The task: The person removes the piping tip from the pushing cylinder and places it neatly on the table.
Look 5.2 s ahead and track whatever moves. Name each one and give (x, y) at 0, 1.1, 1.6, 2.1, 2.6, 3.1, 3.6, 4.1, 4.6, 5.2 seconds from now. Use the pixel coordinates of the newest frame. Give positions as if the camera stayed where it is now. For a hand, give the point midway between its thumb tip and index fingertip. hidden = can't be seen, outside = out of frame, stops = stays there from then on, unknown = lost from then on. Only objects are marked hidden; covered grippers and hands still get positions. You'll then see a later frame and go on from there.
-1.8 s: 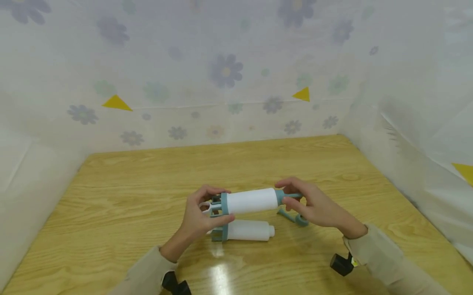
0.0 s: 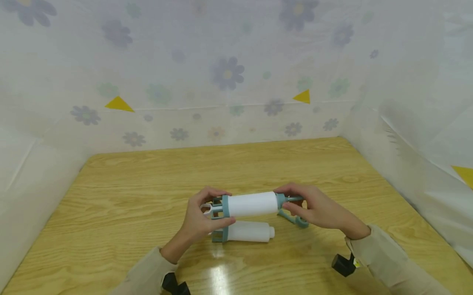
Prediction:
white piping cylinder with teal plunger handle: (245, 205) (247, 204) (247, 206) (246, 210) (245, 208) (252, 240) (249, 251) (248, 243) (255, 242) (255, 242)
teal screw ring: (281, 200) (284, 198) (283, 201) (284, 207) (290, 201) (296, 196) (288, 209) (287, 213) (275, 215) (267, 211)
teal piping tip: (293, 199) (295, 198) (294, 201) (296, 206) (300, 207) (300, 210) (299, 213) (299, 216) (288, 219) (280, 215)
left hand: (232, 207) (233, 207) (232, 208) (232, 211) (231, 209) (238, 239) (234, 251) (233, 245) (259, 223) (270, 215)
right hand: (281, 200) (282, 201) (282, 203) (282, 209) (290, 203) (296, 199) (290, 210) (289, 213) (276, 217) (268, 215)

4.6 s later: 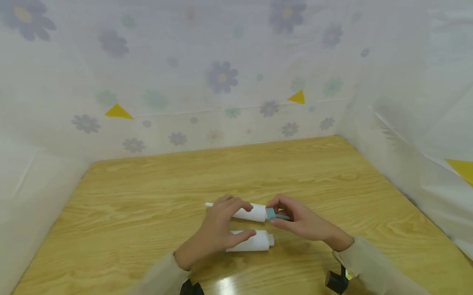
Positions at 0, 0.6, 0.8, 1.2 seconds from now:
teal screw ring: (271, 214) (262, 209) (259, 208) (255, 204)
teal piping tip: (283, 217) (275, 214) (273, 208) (268, 204)
left hand: (255, 222) (265, 214) (260, 211) (256, 207)
right hand: (272, 215) (264, 214) (267, 210) (277, 205)

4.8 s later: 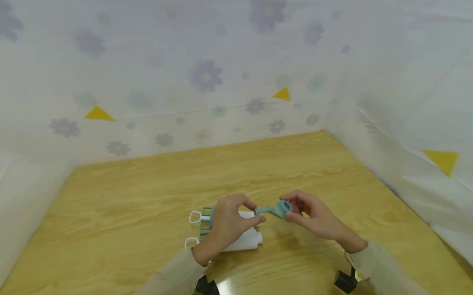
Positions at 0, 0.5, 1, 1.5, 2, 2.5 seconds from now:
teal screw ring: (285, 207) (295, 222) (300, 237) stops
teal piping tip: (263, 211) (276, 223) (282, 233) (280, 236) stops
left hand: (263, 214) (275, 227) (282, 235) (278, 241) (280, 238) (261, 222)
right hand: (285, 208) (296, 222) (300, 240) (298, 240) (298, 239) (306, 228)

